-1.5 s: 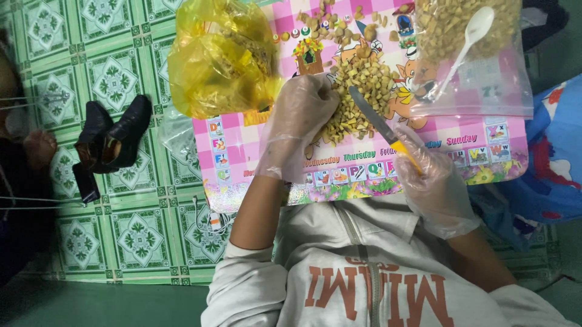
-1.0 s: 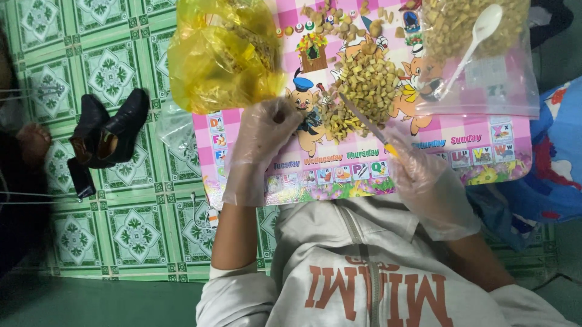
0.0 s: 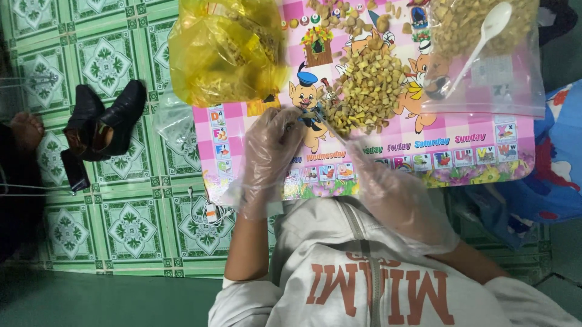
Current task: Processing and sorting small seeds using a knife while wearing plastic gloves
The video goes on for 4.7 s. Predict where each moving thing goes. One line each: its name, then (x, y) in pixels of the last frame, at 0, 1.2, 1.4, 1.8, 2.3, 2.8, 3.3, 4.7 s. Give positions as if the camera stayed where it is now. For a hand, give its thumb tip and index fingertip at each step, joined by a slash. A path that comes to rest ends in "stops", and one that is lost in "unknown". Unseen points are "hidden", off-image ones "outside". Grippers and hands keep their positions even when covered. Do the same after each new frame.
knife with yellow handle: (344, 142) (334, 138) (334, 139) (332, 137) (331, 135) (356, 132) (394, 121) (399, 119)
left hand: (300, 125)/(301, 116) (299, 124)/(302, 120) (301, 124)/(302, 122) (302, 125)/(302, 120) (301, 125)/(303, 119) (307, 119)/(307, 107) (327, 109)/(329, 115) (319, 30)/(314, 51)
right hand: (374, 171)/(355, 149) (355, 169)/(338, 143) (353, 171)/(336, 143) (351, 166)/(340, 138) (343, 156)/(330, 127) (382, 163)/(363, 134) (411, 157)/(403, 118) (412, 153)/(405, 114)

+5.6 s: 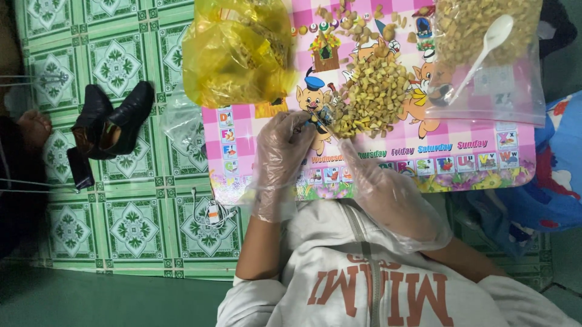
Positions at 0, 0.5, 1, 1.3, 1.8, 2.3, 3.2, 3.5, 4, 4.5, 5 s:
right hand: (362, 167)/(345, 140) (353, 167)/(345, 142) (351, 169)/(339, 140) (352, 169)/(341, 139) (356, 169)/(340, 138) (359, 168)/(337, 137) (369, 175)/(356, 144) (359, 172)/(357, 148) (351, 167)/(357, 159) (360, 180)/(348, 133) (374, 175)/(355, 137)

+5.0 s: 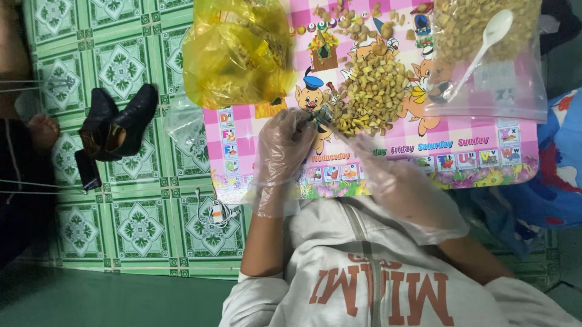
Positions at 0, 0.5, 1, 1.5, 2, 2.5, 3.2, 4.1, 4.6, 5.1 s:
knife with yellow handle: (349, 143) (367, 137) (371, 130) (371, 130) (346, 144) (342, 139) (339, 140) (336, 142) (347, 148) (380, 126)
left hand: (314, 126)/(312, 123) (323, 119)/(327, 123) (319, 104)/(323, 106) (314, 120)/(313, 118) (298, 129)/(298, 117) (303, 124)/(305, 122) (303, 127)/(304, 127) (305, 128)/(306, 125) (308, 129)/(307, 131) (321, 114)/(326, 112)
right hand: (374, 174)/(353, 136) (391, 171)/(375, 134) (391, 164)/(378, 129) (392, 161)/(378, 122) (370, 161)/(346, 135) (367, 166)/(349, 136) (363, 160)/(343, 140) (355, 157)/(336, 134) (377, 168)/(357, 149) (399, 154)/(387, 142)

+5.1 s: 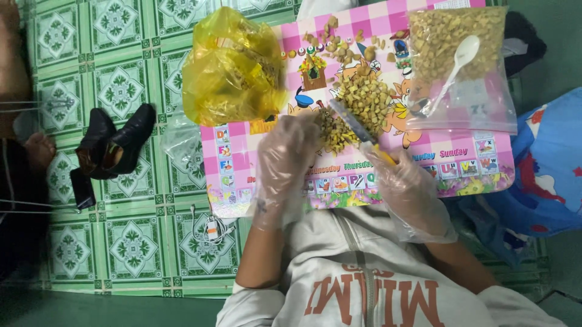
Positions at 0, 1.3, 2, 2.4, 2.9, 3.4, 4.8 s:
knife with yellow handle: (364, 135) (419, 137) (417, 139) (417, 125) (421, 119) (420, 117) (323, 152)
left hand: (309, 125)/(313, 123) (367, 53)/(368, 53) (329, 89)/(331, 97) (301, 137)/(303, 136) (296, 156)/(286, 131) (301, 144)/(298, 127) (305, 143)/(301, 138)
right hand: (382, 161)/(371, 150) (435, 168)/(430, 138) (432, 167)/(428, 134) (434, 162)/(434, 123) (433, 154)/(435, 131) (423, 153)/(437, 116) (328, 177)/(334, 171)

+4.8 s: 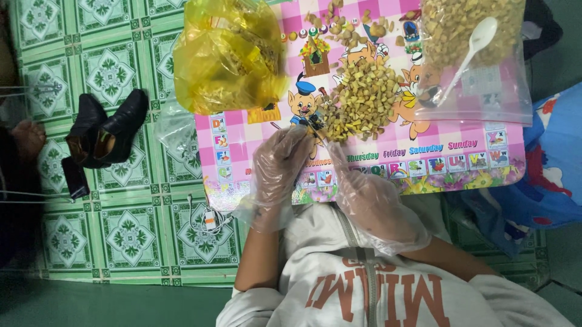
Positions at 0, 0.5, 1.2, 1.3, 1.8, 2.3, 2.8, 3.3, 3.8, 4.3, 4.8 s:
right hand: (335, 176)/(340, 170) (338, 183)/(341, 182) (338, 172)/(330, 158) (345, 175)/(330, 152) (343, 190)/(339, 170) (335, 185)/(341, 194) (343, 164)/(337, 143) (355, 179)/(336, 144) (364, 181)/(353, 157) (377, 175)/(343, 154) (366, 175)/(338, 153)

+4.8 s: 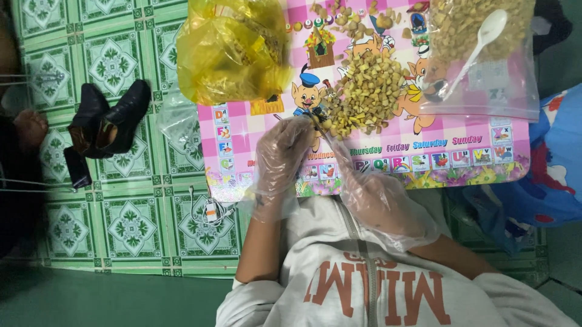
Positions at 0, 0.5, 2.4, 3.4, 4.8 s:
knife with yellow handle: (336, 145) (329, 138) (339, 143) (328, 136) (343, 146)
right hand: (369, 172)/(341, 149) (342, 155)/(339, 144) (361, 172)/(348, 143) (347, 157)/(336, 131) (375, 176)/(351, 146)

